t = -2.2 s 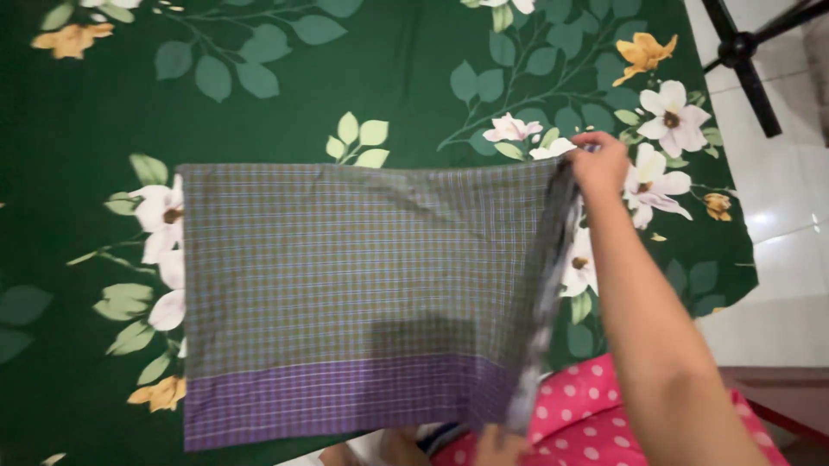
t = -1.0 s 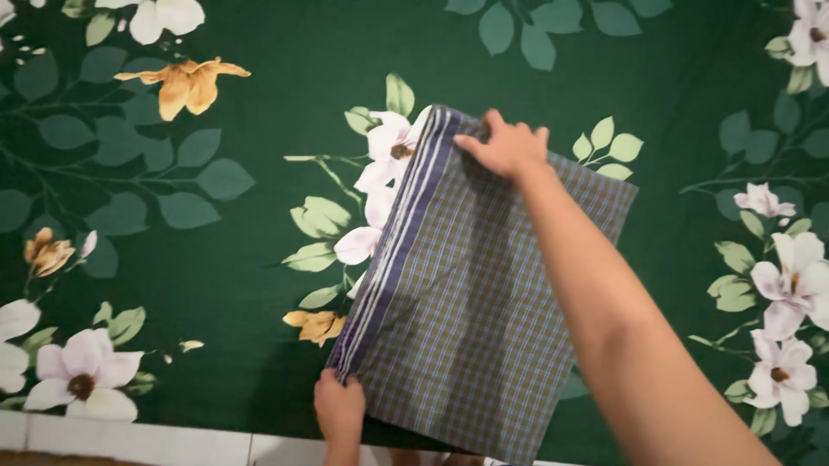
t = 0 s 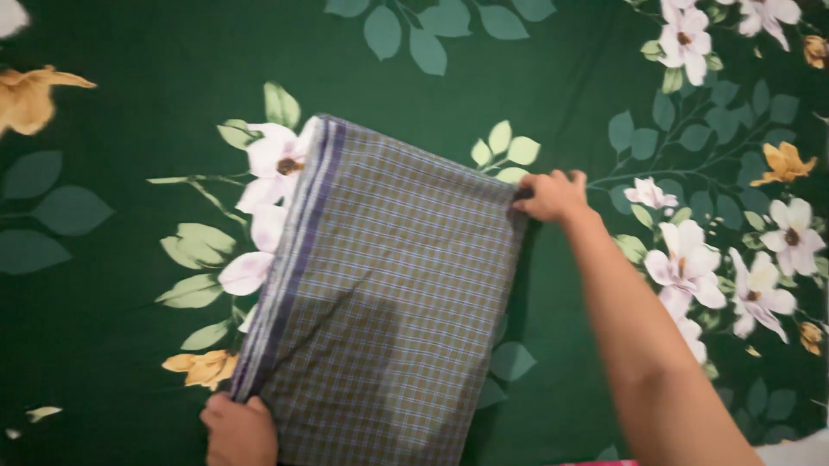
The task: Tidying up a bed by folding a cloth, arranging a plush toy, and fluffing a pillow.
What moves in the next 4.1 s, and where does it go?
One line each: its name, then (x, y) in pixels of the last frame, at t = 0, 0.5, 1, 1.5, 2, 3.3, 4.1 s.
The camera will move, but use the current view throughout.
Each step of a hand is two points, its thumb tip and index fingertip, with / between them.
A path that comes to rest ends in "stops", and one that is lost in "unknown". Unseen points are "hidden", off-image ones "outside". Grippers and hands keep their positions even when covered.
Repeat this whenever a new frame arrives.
gray plaid cloth with purple trim: (382, 304) (416, 306) (398, 302) (410, 302) (404, 299) (412, 291) (389, 288)
left hand: (255, 399)/(227, 400) (294, 380)/(265, 381) (292, 373)/(268, 374) (291, 372)/(267, 373) (296, 373)/(274, 372) (216, 395)/(224, 382) (301, 374)/(250, 364)
right hand: (513, 208)/(519, 190) (377, 168)/(348, 150) (418, 191)/(391, 172) (389, 173)/(379, 161) (417, 112)/(412, 76) (439, 124)/(439, 112) (426, 186)/(437, 152)

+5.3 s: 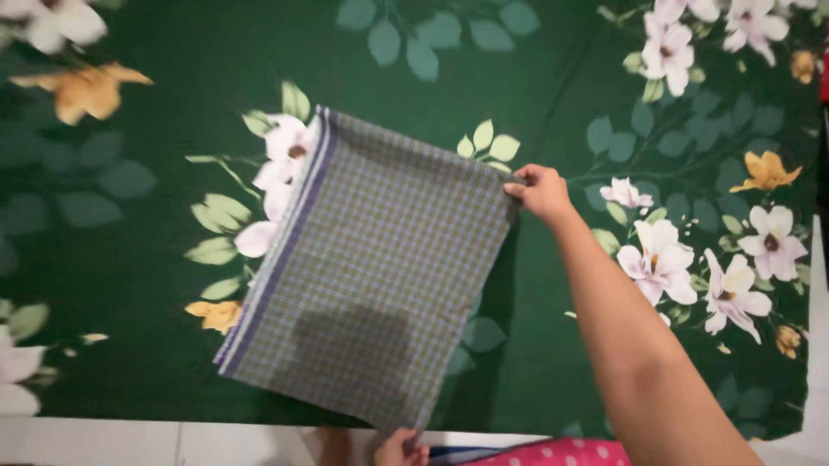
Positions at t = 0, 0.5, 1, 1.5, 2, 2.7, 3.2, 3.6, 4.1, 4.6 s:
gray plaid cloth with purple trim: (370, 267) (359, 352) (346, 447) (115, 465) outside outside outside outside outside outside
right hand: (506, 186)/(514, 179) (561, 226)/(572, 224) outside/(774, 430) outside outside outside outside unknown

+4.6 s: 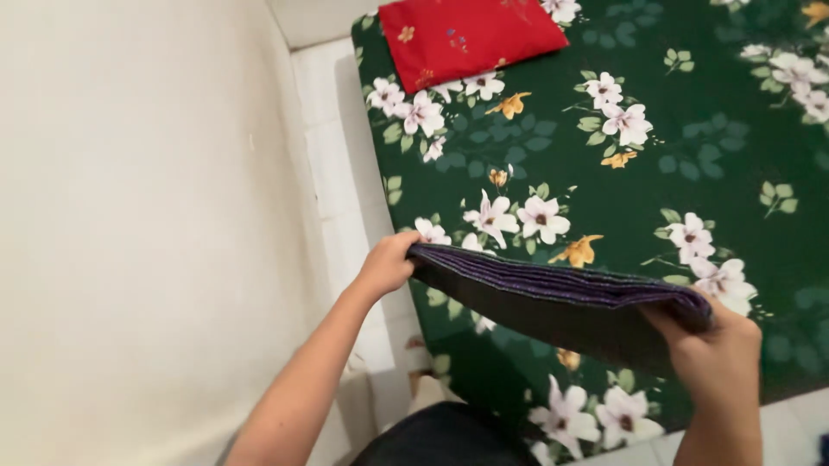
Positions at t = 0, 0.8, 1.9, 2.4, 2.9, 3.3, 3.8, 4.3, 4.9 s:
gray plaid cloth with purple trim: (557, 308) (411, 143) outside outside outside (463, 4) (457, 7) stops
left hand: (412, 261)/(421, 247) (328, 75)/(328, 63) outside outside outside (397, 4)/(402, 8) (371, 30)/(371, 35) outside outside
right hand: (648, 309)/(652, 295) (493, 183)/(500, 177) outside outside (440, 33)/(447, 26) (431, 68)/(437, 62) (401, 108)/(402, 112) (419, 48)/(421, 50) (378, 171)/(382, 169)

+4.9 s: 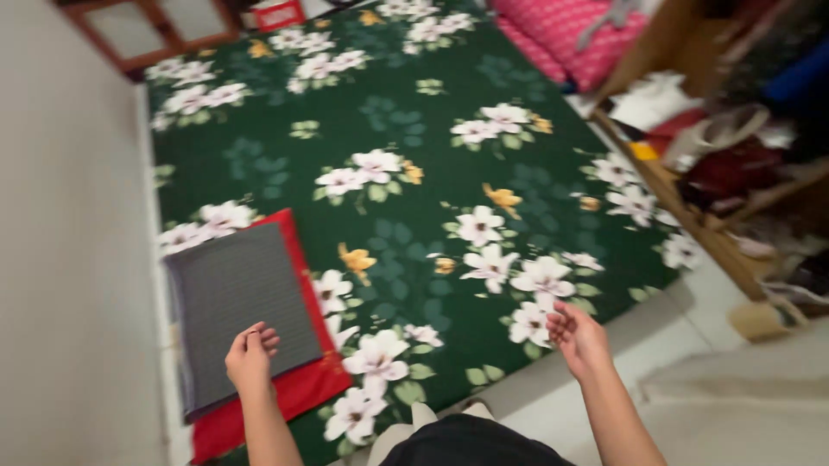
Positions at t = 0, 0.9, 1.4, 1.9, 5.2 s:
left hand: (253, 330)/(264, 323) (547, 222)/(549, 222) (612, 185)/(610, 184) (621, 230)/(614, 227) outside
right hand: (568, 306)/(556, 306) (785, 248)/(765, 246) (796, 145)/(779, 149) (776, 59)/(763, 68) outside

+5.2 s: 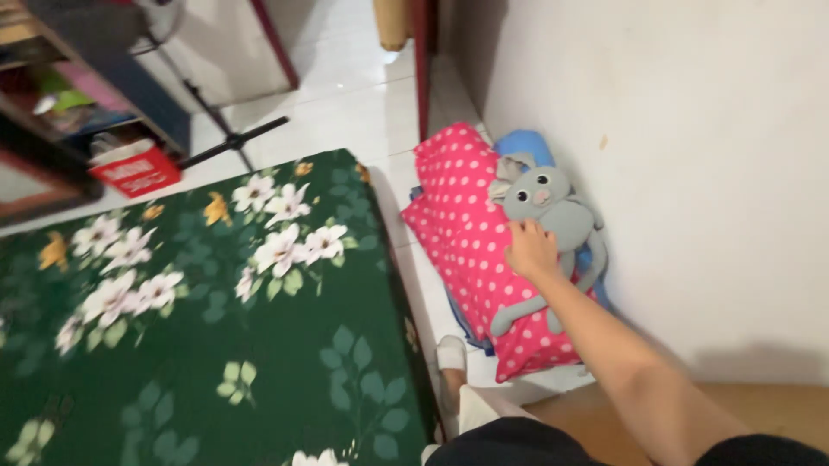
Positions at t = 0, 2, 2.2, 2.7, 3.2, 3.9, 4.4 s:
gray plush bunny: (560, 220) (514, 246) (479, 242) (422, 262) (387, 323) (328, 377) (327, 372)
right hand: (510, 249)/(509, 225) (540, 199)/(561, 195) (519, 195)/(541, 183) (528, 177)/(515, 181) (387, 196)/(367, 181) (227, 320)/(225, 308) (224, 351)/(186, 340)

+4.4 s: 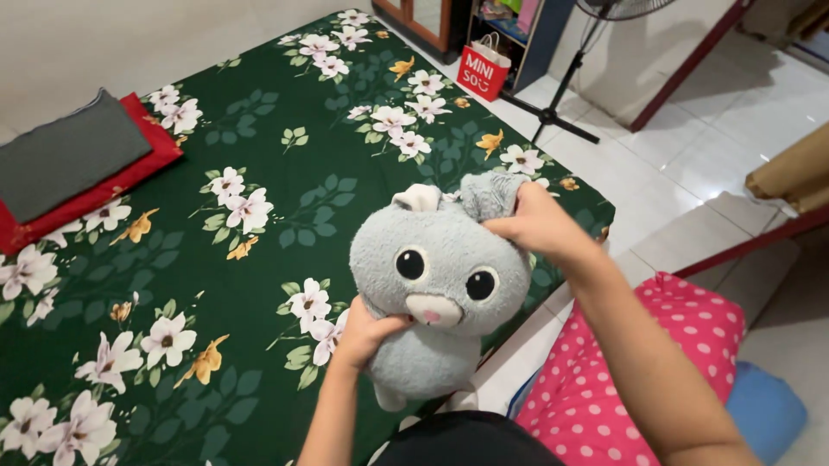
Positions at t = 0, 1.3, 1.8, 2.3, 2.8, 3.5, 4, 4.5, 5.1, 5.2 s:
gray plush bunny: (434, 304) (456, 315) (465, 327) (427, 302) (408, 302) (453, 331) (452, 335) (444, 335) stops
left hand: (407, 321)/(407, 290) (437, 340)/(429, 309) (445, 349)/(437, 318) (430, 335)/(405, 313) (428, 325)/(395, 311) (416, 355)/(411, 307) (431, 359)/(419, 316) (428, 360)/(417, 323) (426, 364)/(417, 332) (424, 365)/(416, 333)
right hand: (480, 227)/(473, 199) (476, 186)/(473, 169) (485, 191)/(457, 167) (533, 159)/(532, 170) (440, 233)/(459, 229) (455, 231)/(437, 229) (420, 250)/(403, 225) (432, 181)/(432, 167) (432, 195)/(415, 176) (432, 194)/(414, 169)

